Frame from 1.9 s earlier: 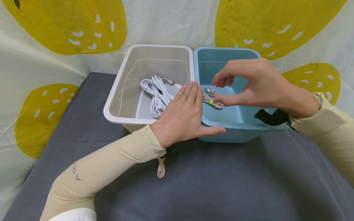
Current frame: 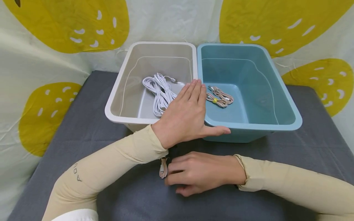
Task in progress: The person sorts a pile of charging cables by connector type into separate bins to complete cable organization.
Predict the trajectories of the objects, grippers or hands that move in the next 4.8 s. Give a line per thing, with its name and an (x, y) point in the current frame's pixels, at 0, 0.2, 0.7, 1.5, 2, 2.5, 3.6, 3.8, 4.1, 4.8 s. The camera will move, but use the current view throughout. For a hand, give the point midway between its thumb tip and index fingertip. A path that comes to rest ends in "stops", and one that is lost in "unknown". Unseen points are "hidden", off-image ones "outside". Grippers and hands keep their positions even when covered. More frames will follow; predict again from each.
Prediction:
coiled pink charging cable: (163, 168) (163, 168) (163, 169) (170, 171) (172, 174) (173, 176) (180, 182) (181, 184) (184, 188) (190, 192)
right hand: (176, 188) (174, 187) (171, 174) (174, 168) (176, 173) (177, 175) (188, 180) (189, 182) (191, 185) (200, 191)

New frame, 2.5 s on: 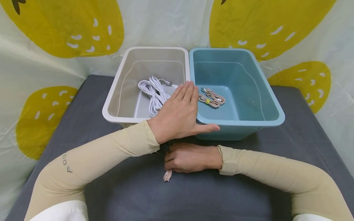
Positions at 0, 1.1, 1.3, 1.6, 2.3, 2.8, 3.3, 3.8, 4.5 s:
coiled pink charging cable: (169, 173) (176, 177) (177, 179) (179, 181) (184, 183) (192, 172) (207, 128) (217, 99) (226, 80)
right hand: (173, 172) (183, 175) (183, 177) (186, 179) (194, 182) (201, 170) (220, 130) (227, 102) (234, 84)

